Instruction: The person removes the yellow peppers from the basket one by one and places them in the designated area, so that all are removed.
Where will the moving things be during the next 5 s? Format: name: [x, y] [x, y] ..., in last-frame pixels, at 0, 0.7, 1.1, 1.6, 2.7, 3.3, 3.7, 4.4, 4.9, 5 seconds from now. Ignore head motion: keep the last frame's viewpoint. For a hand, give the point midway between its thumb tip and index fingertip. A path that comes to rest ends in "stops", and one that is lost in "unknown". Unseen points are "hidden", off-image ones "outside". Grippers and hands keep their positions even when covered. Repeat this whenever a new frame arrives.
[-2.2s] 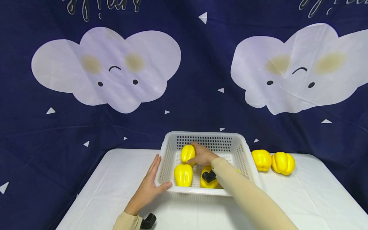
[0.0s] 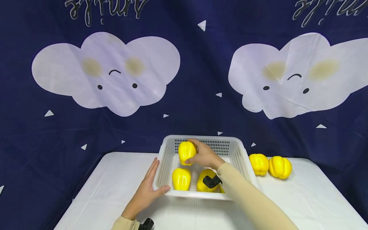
yellow bell pepper: [187, 153] [197, 154] [208, 155] [223, 155] [255, 155] [270, 157] [279, 157] [293, 159] [302, 160] [302, 160]
right hand: [187, 151] [198, 152] [208, 153] [224, 153] [257, 153] [272, 156] [281, 157] [296, 158] [305, 159] [306, 160]

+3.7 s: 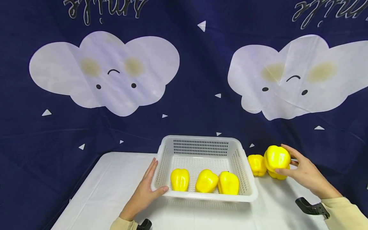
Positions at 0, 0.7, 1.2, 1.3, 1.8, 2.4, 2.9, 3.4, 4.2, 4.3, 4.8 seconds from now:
yellow bell pepper: [277, 158] [291, 159] [300, 161] [300, 161] [305, 163] [304, 166] [302, 170] stops
right hand: [280, 158] [294, 159] [304, 160] [304, 161] [310, 162] [308, 164] [306, 168] [307, 170] [308, 168] [308, 166] [302, 157]

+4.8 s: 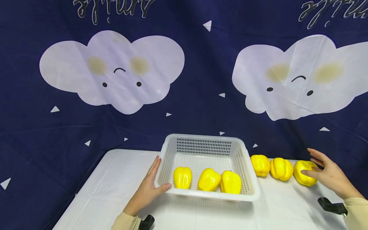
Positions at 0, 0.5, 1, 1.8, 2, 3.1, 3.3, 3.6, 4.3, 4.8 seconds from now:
right hand: [306, 159] [283, 155] [261, 154] [227, 155] [218, 157] [186, 171] [184, 173] [182, 173] [180, 176] [180, 177]

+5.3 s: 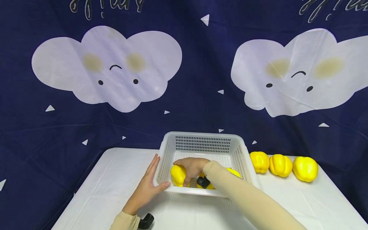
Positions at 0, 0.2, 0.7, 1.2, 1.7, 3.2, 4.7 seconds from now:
yellow bell pepper: [179, 175] [179, 173] [179, 167] [184, 163] [190, 162] [220, 167] [265, 172]
right hand: [179, 177] [178, 175] [178, 168] [182, 162] [189, 163] [220, 166] [266, 172]

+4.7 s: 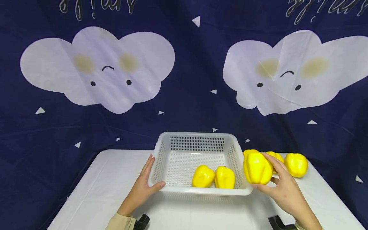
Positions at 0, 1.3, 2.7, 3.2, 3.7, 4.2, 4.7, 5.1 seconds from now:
yellow bell pepper: [258, 169] [263, 174] [258, 180] stops
right hand: [258, 169] [264, 175] [258, 182] [260, 181] [264, 179] [254, 170] [230, 165] [214, 164]

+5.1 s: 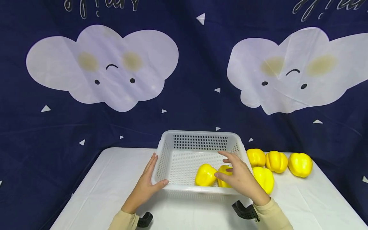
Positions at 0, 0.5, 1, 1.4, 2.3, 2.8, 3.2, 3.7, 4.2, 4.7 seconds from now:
yellow bell pepper: [206, 175] [206, 175] [205, 175] [203, 175] [200, 171] [200, 165] [204, 163] [210, 164] [221, 166] [233, 169]
right hand: [218, 163] [207, 169] [201, 172] [199, 174] [201, 172] [201, 165] [205, 164] [212, 164] [223, 166] [235, 168]

